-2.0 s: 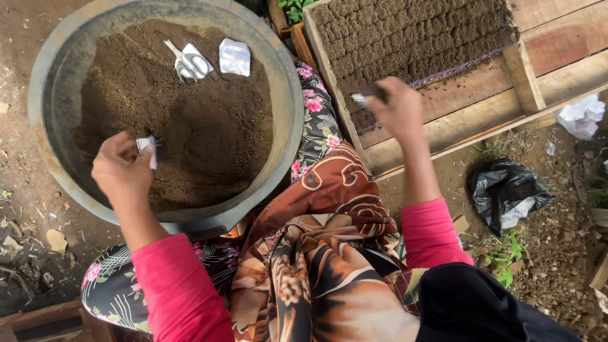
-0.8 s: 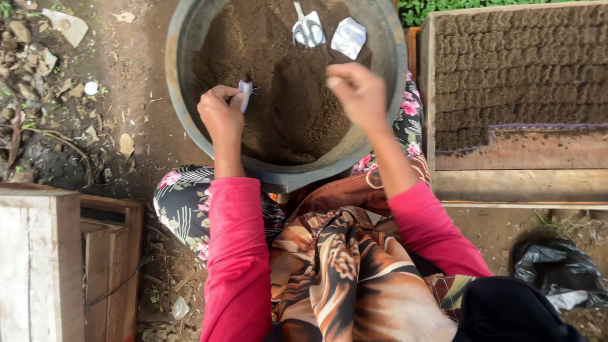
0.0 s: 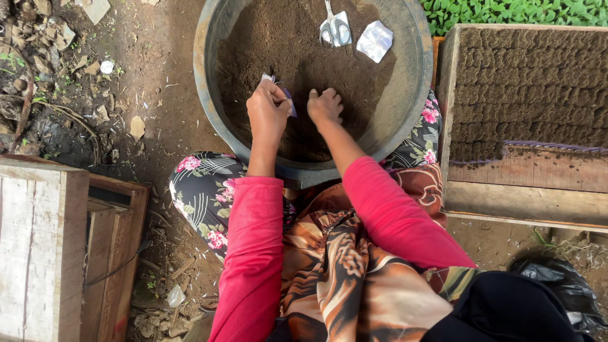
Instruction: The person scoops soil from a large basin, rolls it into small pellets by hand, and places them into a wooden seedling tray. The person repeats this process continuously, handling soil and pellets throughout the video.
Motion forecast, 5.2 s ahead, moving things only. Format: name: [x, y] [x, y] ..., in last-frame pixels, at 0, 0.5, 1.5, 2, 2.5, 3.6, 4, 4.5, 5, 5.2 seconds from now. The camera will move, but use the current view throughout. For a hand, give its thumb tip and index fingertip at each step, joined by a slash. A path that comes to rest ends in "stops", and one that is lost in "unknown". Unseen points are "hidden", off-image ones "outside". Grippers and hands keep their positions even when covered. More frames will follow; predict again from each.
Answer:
small plastic seedling bag: [288, 103] [288, 102] [302, 106] [313, 108] [384, 116] hidden hidden hidden hidden hidden
small plastic seedling bag: hidden hidden hidden hidden hidden [260, 82] [290, 82] [306, 93] [310, 86] [307, 87]
left hand: [285, 101]/[283, 98] [290, 109]/[287, 97] [300, 114]/[298, 101] [314, 122]/[310, 97] [363, 127]/[368, 84] [262, 91]/[253, 87] [286, 87]/[290, 90] [304, 87]/[304, 90] [302, 88]/[303, 84] [299, 88]/[297, 84]
right hand: [313, 89]/[324, 94] [317, 67]/[305, 74] [314, 109]/[306, 110] [329, 107]/[322, 106] [380, 121]/[387, 102] [476, 109]/[495, 101] [319, 80]/[318, 67] [312, 90]/[312, 89] [317, 85]/[317, 88] [330, 76]/[330, 75]

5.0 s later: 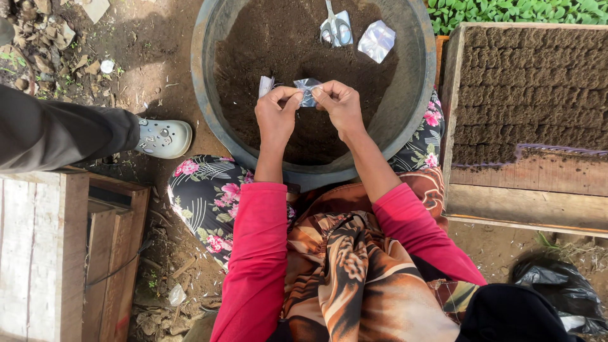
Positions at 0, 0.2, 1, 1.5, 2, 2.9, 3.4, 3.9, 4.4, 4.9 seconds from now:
small plastic seedling bag: [307, 92] [303, 94] [291, 99] [294, 103] [296, 107] [324, 112] [452, 118] [530, 148] hidden hidden
small plastic seedling bag: hidden hidden hidden hidden hidden hidden hidden hidden [259, 86] [291, 95]
left hand: [298, 95]/[299, 90] [295, 94]/[293, 90] [290, 107]/[289, 96] [295, 115]/[289, 113] [299, 115]/[297, 110] [327, 127]/[326, 108] [349, 103]/[348, 70] [261, 94]/[262, 86] [254, 93]/[250, 84] [290, 92]/[287, 95]
right hand: [313, 91]/[314, 94] [326, 82]/[327, 81] [316, 87]/[322, 96] [325, 56]/[305, 60] [309, 61]/[297, 68] [340, 108]/[332, 106] [445, 121]/[454, 102] [529, 156]/[530, 149] [499, 111]/[531, 98] [290, 99]/[293, 87]

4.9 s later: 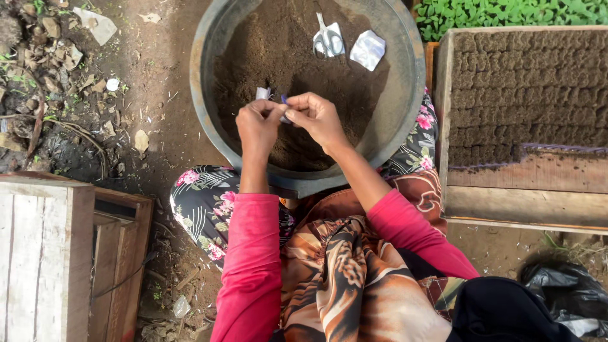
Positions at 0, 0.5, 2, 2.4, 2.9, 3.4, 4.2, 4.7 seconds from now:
small plastic seedling bag: [285, 108] [287, 118] [290, 115] [295, 115] [296, 118] [299, 120] [358, 114] [540, 157]
left hand: [285, 105]/[282, 108] [280, 113]/[277, 111] [295, 124]/[291, 115] [298, 131]/[294, 104] [313, 129]/[309, 111] [301, 130]/[299, 118] [323, 124]/[321, 98] [255, 106]/[253, 97]
right hand: [285, 113]/[287, 101] [292, 70]/[289, 63] [292, 97]/[286, 99] [309, 128]/[304, 119] [301, 154]/[305, 132] [314, 117]/[309, 98] [358, 117]/[358, 99] [536, 158]/[549, 154]

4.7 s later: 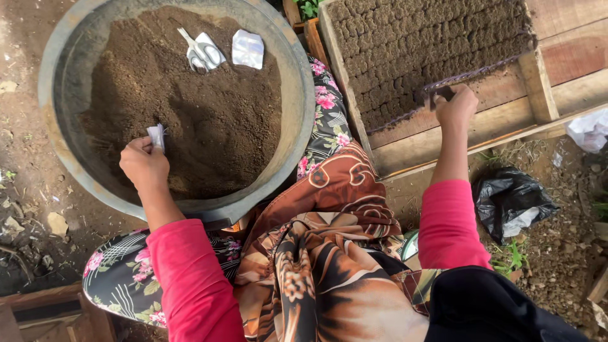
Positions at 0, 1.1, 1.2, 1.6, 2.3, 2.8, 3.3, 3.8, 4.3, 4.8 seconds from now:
small plastic seedling bag: hidden [162, 148] [167, 142] [182, 141] [176, 156] [186, 154] [194, 152] [196, 146] [199, 144] [194, 154]
left hand: [157, 148]/[151, 140] [153, 142]/[158, 152] [171, 146]/[168, 150] [176, 142]/[183, 145] [180, 159]/[173, 150] [206, 157]/[198, 157] [204, 159]/[197, 151] [193, 156]/[186, 143] [210, 157]/[185, 130] [208, 157]/[200, 137]
right hand: [437, 98]/[446, 91] [182, 137]/[178, 134] [178, 145]/[176, 139] [194, 136]/[193, 136] [197, 137]/[216, 138] [183, 99]/[176, 110] [185, 134]/[178, 141] [207, 148]/[192, 139] [210, 137]/[204, 137] [234, 187]/[227, 172]

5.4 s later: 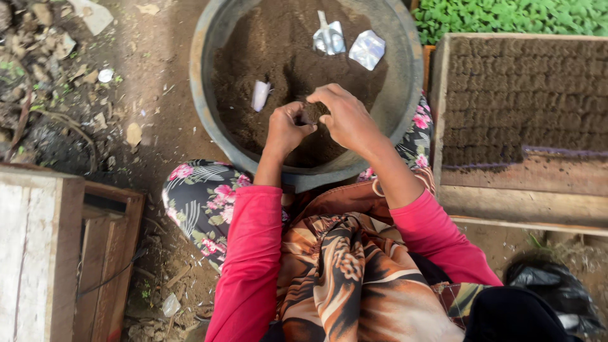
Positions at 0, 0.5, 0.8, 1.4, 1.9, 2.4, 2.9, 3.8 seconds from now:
small plastic seedling bag: [306, 117] [449, 106] [553, 155] [529, 138] hidden hidden hidden hidden
small plastic seedling bag: hidden hidden hidden [258, 92] [284, 94] [287, 103] [281, 108] [295, 113]
left hand: [313, 129]/[309, 118] [303, 94]/[297, 71] [256, 101]/[255, 89] [260, 97]/[250, 98] [283, 96]/[281, 95] [285, 108]/[279, 104] [280, 114]/[280, 105] [298, 121]/[293, 112]
right hand: [321, 116]/[311, 98] [441, 112]/[446, 97] [549, 158]/[561, 156] [521, 133]/[539, 129] [313, 96]/[311, 85] [339, 87]/[351, 87] [310, 81]/[319, 98] [300, 70]/[303, 69]

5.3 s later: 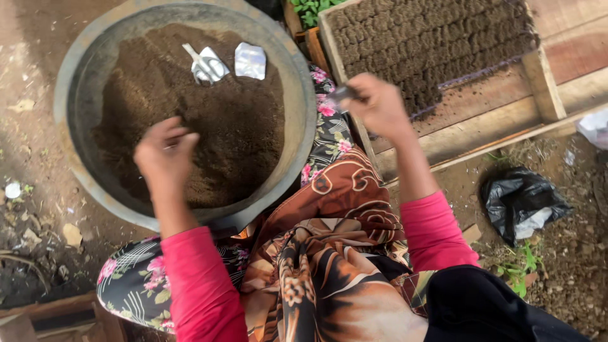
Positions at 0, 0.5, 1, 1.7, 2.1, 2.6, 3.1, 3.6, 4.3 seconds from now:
small plastic seedling bag: [344, 96] [452, 90] [446, 93] hidden hidden hidden hidden hidden hidden
small plastic seedling bag: hidden hidden hidden [160, 149] [165, 158] [173, 162] [163, 170] [163, 183] [184, 175]
left hand: [192, 138]/[175, 120] [164, 157]/[159, 150] [163, 155]/[158, 149] [150, 159]/[154, 153] [164, 161]/[161, 165] [179, 158]/[178, 170] [164, 179]/[155, 180] [165, 187]/[154, 185] [191, 179]/[178, 175]
right hand: [341, 99]/[342, 83] [451, 95]/[458, 86] [442, 102]/[443, 91] [343, 73]/[349, 55] [190, 151]/[185, 141] [185, 169]/[188, 167] [184, 192]/[191, 184] [196, 152]/[203, 161] [194, 120]/[179, 135]

